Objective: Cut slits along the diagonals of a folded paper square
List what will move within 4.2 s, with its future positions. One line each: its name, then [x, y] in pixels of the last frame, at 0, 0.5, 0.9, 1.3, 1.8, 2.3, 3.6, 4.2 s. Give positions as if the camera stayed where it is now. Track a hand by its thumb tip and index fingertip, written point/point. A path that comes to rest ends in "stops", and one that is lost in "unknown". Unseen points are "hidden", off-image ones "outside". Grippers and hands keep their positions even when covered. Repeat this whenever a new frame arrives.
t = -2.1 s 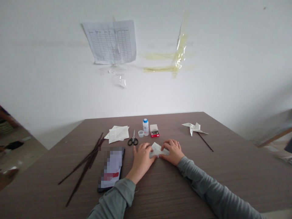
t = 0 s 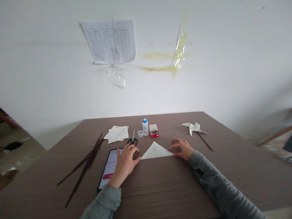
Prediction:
left hand: [136, 158]/[140, 154] [138, 156]/[145, 150] [142, 156]/[146, 152] [141, 156]/[145, 151] [140, 154]/[146, 149] [141, 154]/[146, 151] [150, 161]/[155, 153] [148, 160]/[145, 148]
right hand: [173, 155]/[167, 150] [170, 153]/[163, 149] [166, 152]/[162, 149] [166, 151]/[163, 150] [166, 151]/[165, 152] [167, 149]/[164, 151] [160, 158]/[152, 150] [164, 157]/[163, 144]

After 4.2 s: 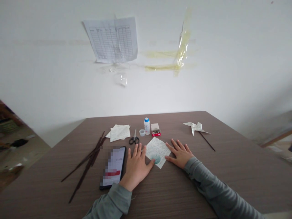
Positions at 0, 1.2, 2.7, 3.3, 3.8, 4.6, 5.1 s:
black-handled scissors: [135, 137] [135, 137] [144, 144] [146, 147] [150, 148] [162, 147] [164, 147]
left hand: [150, 159]/[147, 147] [133, 146]/[134, 142] [141, 151]/[145, 151] [144, 155]/[147, 151] [144, 156]/[147, 148] [145, 156]/[148, 151] [144, 155]/[148, 150]
right hand: [166, 156]/[165, 143] [170, 147]/[168, 143] [165, 154]/[162, 148] [163, 154]/[157, 148] [160, 152]/[155, 150] [167, 148]/[164, 147] [170, 148]/[167, 148]

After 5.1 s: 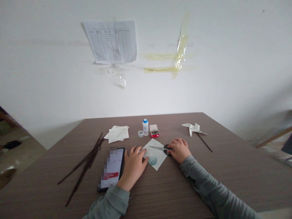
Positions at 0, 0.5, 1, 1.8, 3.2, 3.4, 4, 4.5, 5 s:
printed paper square with a teal circle: [155, 153] [155, 152] [157, 151] [159, 139] [148, 133] [146, 132] [144, 131] stops
black-handled scissors: [162, 148] [166, 143] [165, 143] [175, 136] [173, 141] [165, 150] [160, 160] [158, 163] [158, 163]
left hand: [144, 157]/[148, 151] [144, 157]/[147, 152] [145, 157]/[146, 149] [151, 152]/[150, 149] [152, 146]/[147, 148] [149, 145]/[145, 146] stops
right hand: [169, 149]/[166, 149] [171, 146]/[167, 143] [169, 148]/[166, 145] [170, 140]/[171, 139] [169, 145]/[168, 141] [163, 154]/[160, 151] [152, 166]/[155, 164] [149, 171]/[153, 169] [150, 172]/[154, 170]

